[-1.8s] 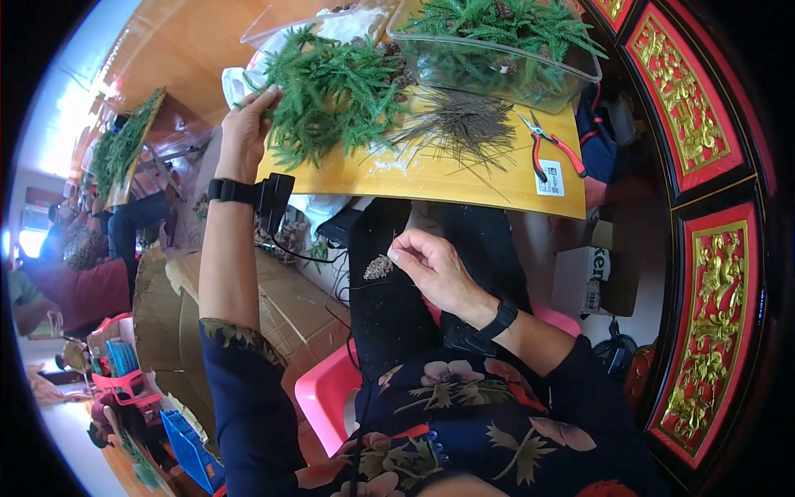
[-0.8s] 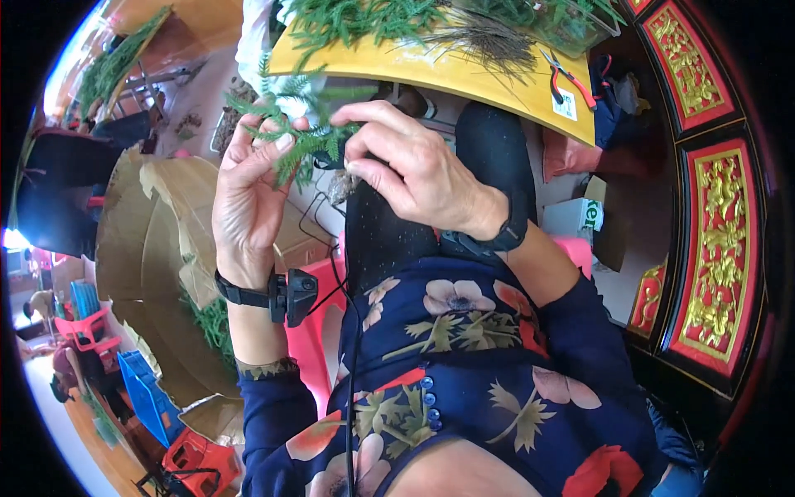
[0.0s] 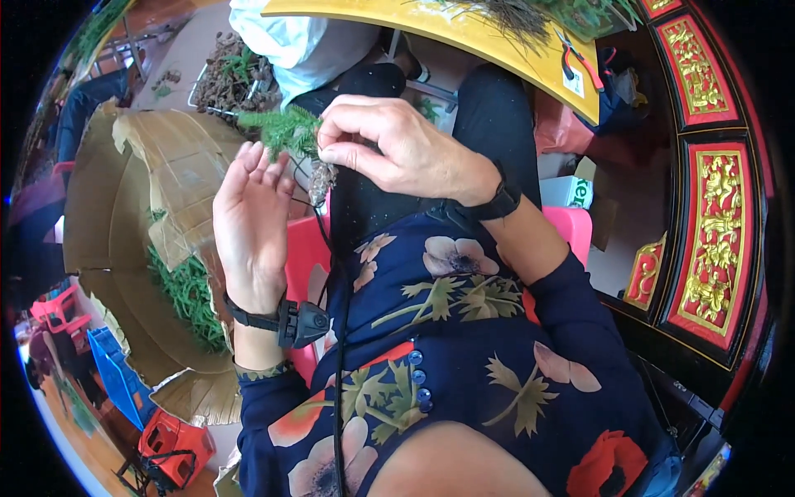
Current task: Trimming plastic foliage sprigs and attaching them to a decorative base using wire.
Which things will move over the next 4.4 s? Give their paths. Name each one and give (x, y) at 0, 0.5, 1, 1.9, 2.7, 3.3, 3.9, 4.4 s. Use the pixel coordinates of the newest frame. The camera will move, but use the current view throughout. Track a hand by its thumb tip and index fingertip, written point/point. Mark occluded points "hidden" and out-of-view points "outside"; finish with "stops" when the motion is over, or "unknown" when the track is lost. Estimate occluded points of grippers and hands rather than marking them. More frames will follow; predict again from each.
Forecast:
green plastic foliage sprig: (288, 128) (311, 123) (307, 125) (315, 119) (327, 119) (318, 122) (319, 133) (307, 154)
small pine cone with wire stem: (320, 180) (374, 120) (362, 150) (325, 162) (322, 161) (320, 160) hidden hidden
left hand: (264, 157)/(266, 136) (267, 146)/(271, 135) (256, 146)/(270, 128) (287, 140)/(290, 128) (298, 141)/(307, 124) (278, 144)/(296, 125) (321, 147)/(322, 127) (317, 145)/(313, 134)
right hand: (333, 154)/(337, 146) (391, 95)/(382, 103) (377, 126)/(373, 134) (341, 139)/(346, 137) (340, 143)/(347, 133) (331, 153)/(328, 141) (343, 136)/(348, 136) (341, 135)/(344, 133)

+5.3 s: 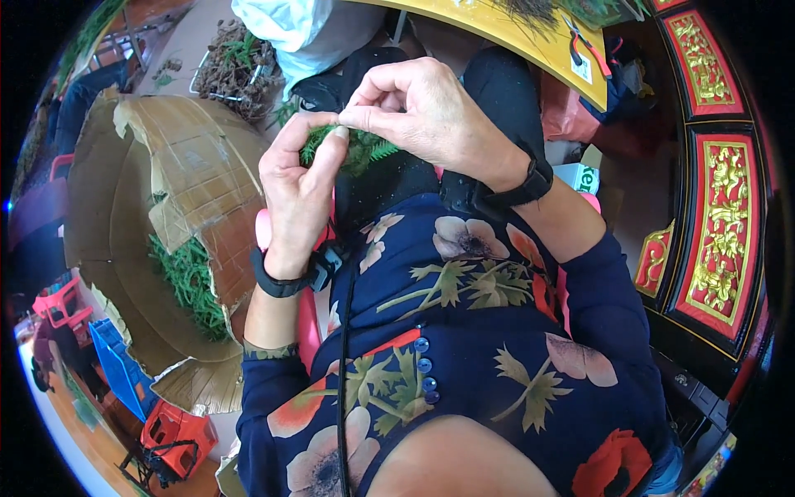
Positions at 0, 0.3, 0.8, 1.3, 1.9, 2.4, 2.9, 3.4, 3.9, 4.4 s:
green plastic foliage sprig: (356, 148) (379, 181) (341, 151) (366, 155) (364, 150) (358, 153) (355, 131) (372, 170) (376, 177) (370, 164)
red-handled needle-nose pliers: (580, 43) (580, 43) (580, 43) (580, 41) (580, 42) (546, 31) (404, 57) (406, 107) (398, 105) (398, 102)
right hand: (353, 118)/(357, 116) (364, 117)/(361, 109) (370, 133)/(368, 123) (565, 49)/(592, 58) (573, 53)/(589, 56) (530, 50)/(538, 51) (371, 109)/(379, 87) (421, 120)/(404, 89) (432, 114)/(395, 92) (434, 113)/(400, 91)

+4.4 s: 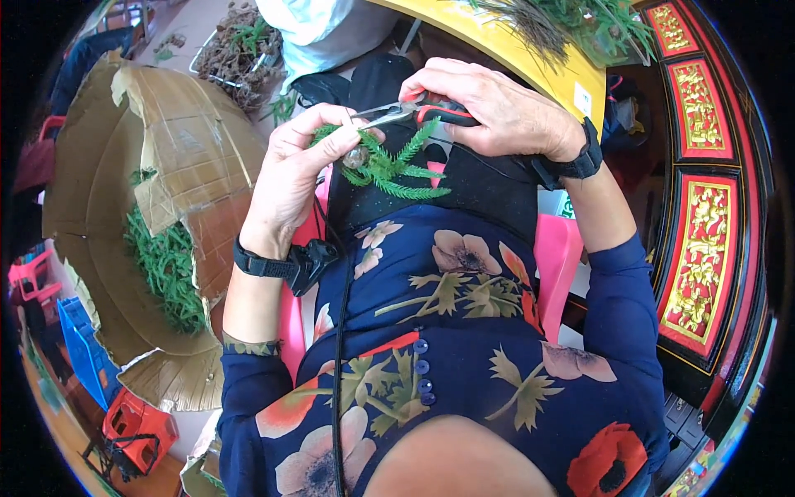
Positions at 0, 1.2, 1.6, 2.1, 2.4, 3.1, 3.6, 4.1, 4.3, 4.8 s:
green plastic foliage sprig: (383, 168) (377, 217) (377, 172) (356, 216) (349, 220) (348, 227) (360, 190) (357, 153) (356, 145) (347, 139)
small pine cone with wire stem: (355, 157) (350, 184) (346, 154) (328, 178) (322, 184) (317, 187) hidden hidden hidden hidden
left hand: (353, 131)/(361, 127) (350, 154)/(365, 149) (351, 126)/(360, 121) (342, 134)/(356, 145) (331, 139)/(351, 145) (325, 137)/(342, 146) (328, 123)/(336, 120) (335, 121)/(338, 113) (339, 118)/(338, 115) (331, 116)/(327, 111)
right hand: (447, 126)/(418, 101) (430, 117)/(393, 94) (437, 135)/(423, 115) (431, 122)/(403, 93) (427, 133)/(398, 108) (428, 119)/(403, 90) (418, 131)/(408, 103) (424, 138)/(427, 115) (420, 149)/(422, 126) (408, 154)/(416, 138)

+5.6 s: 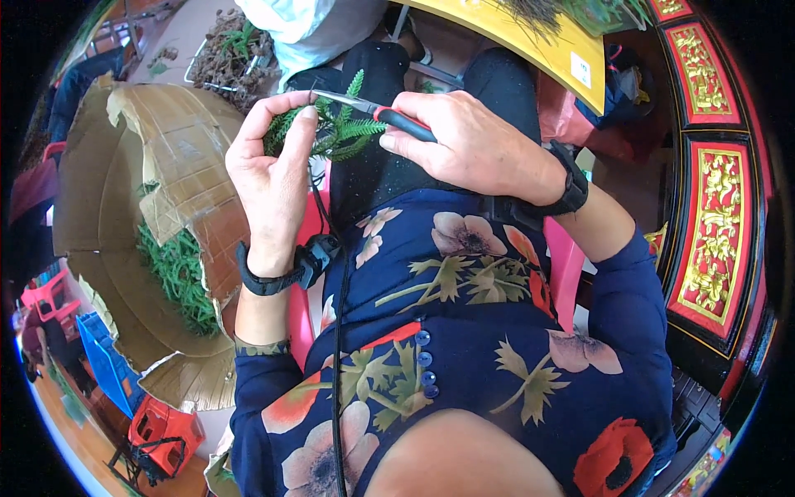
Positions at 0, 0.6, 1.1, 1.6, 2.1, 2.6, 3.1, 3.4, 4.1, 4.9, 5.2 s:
green plastic foliage sprig: (335, 128) (335, 128) (346, 156) (353, 143) (338, 128) (339, 127) (357, 146) (356, 145) (347, 129) (356, 142) (348, 127)
small pine cone with wire stem: hidden hidden (308, 141) hidden hidden hidden hidden hidden hidden (323, 141) (325, 132)
red-handled needle-nose pliers: (379, 112) (376, 108) (372, 85) (377, 73) (373, 107) (379, 101) (390, 104) (388, 106) (379, 103) (384, 105) (380, 98)
left hand: (309, 113)/(311, 100) (312, 112)/(312, 99) (308, 112)/(317, 98) (323, 112)/(325, 94) (316, 110)/(307, 89) (321, 112)/(309, 86) (324, 117)/(327, 90) (327, 118)/(327, 90) (335, 119)/(320, 99) (322, 119)/(325, 96) (335, 121)/(325, 98)
right hand: (389, 137)/(405, 124) (385, 135)/(403, 121) (411, 94)/(418, 77) (414, 65)/(415, 41) (408, 126)/(419, 113) (391, 130)/(403, 117) (403, 144)/(408, 130) (400, 138)/(416, 119) (393, 128)/(413, 113) (398, 135)/(420, 122) (393, 127)/(416, 110)

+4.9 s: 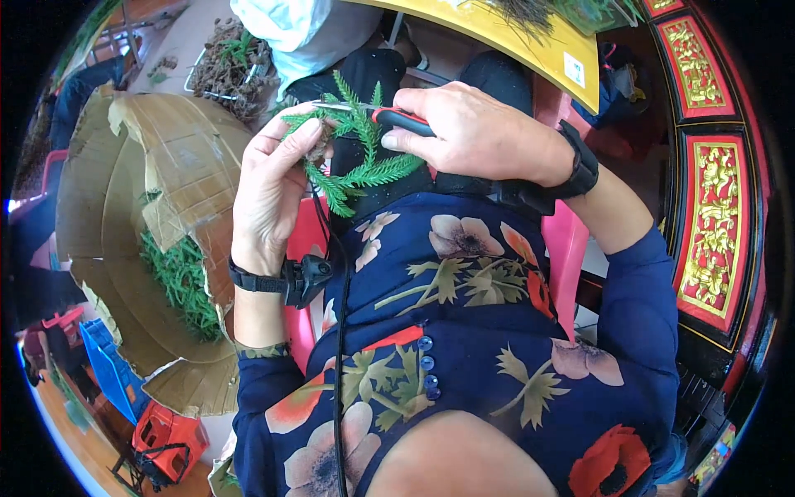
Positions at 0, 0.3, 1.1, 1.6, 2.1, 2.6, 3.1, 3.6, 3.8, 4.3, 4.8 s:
green plastic foliage sprig: (352, 149) (343, 135) (349, 134) outside outside stops
small pine cone with wire stem: (318, 149) (320, 140) (327, 118) outside hidden hidden hidden hidden hidden hidden hidden
red-handled needle-nose pliers: (376, 113) (372, 106) (381, 100) outside outside (571, 58) (569, 53) (580, 56) stops
thin brown wire: hidden hidden hidden hidden hidden hidden hidden (552, 26) (557, 19) (532, 42) (524, 50)
left hand: (317, 129)/(319, 106) (329, 130)/(320, 108) (328, 127)/(332, 105) (321, 133)/(304, 94) (340, 137)/(330, 106) (465, 87)/(472, 62) (513, 79)/(525, 69) (545, 23)/(542, 20) outside/(549, 4) outside outside
right hand: (390, 141)/(412, 128) (385, 134)/(408, 117) (392, 122)/(416, 114) outside outside (557, 64)/(579, 70) (554, 54)/(580, 56) (558, 35)/(565, 24) (559, 29)/(560, 19) (544, 59)/(539, 50) (535, 69)/(536, 53)

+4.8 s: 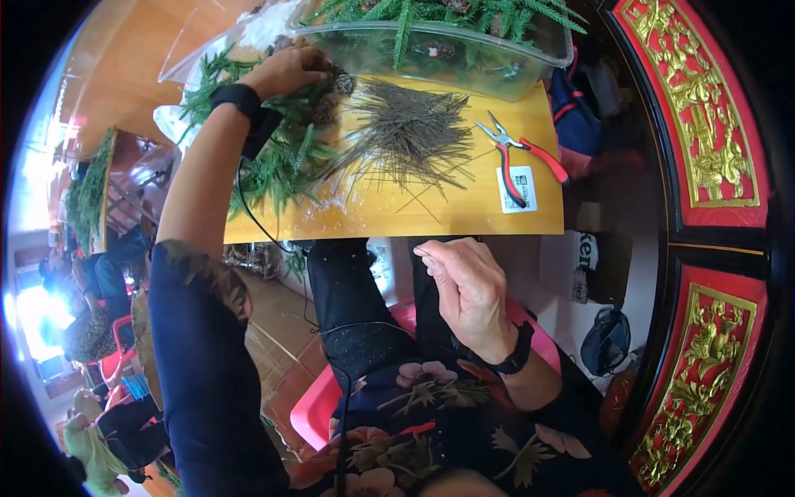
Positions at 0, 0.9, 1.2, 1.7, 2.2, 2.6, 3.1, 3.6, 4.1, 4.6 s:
thin brown wire: (414, 247) hidden hidden (356, 365) (295, 397) (296, 398) (298, 393) (304, 387) (322, 371) (311, 392)
small brown pine cone: hidden (303, 74) (295, 247) (282, 374) (283, 396) (282, 393) (286, 393) (297, 383) (295, 371) (295, 389)
left hand: (320, 71)/(317, 58) (303, 85)/(296, 70) (298, 259)/(295, 234) (286, 386)/(277, 359) (292, 405)/(272, 387) (290, 403)/(271, 384) (293, 402)/(276, 385) (282, 387)/(283, 370) (279, 377)/(281, 360) (282, 395)/(282, 379)
right hand: (437, 259)/(428, 248) (424, 264)/(410, 254) (418, 271)/(403, 258) (357, 338)/(345, 334) (319, 402)/(307, 404) (315, 398)/(305, 399) (315, 393)/(306, 394) (314, 392)/(310, 390) (427, 229)/(442, 198) (328, 402)/(318, 392)

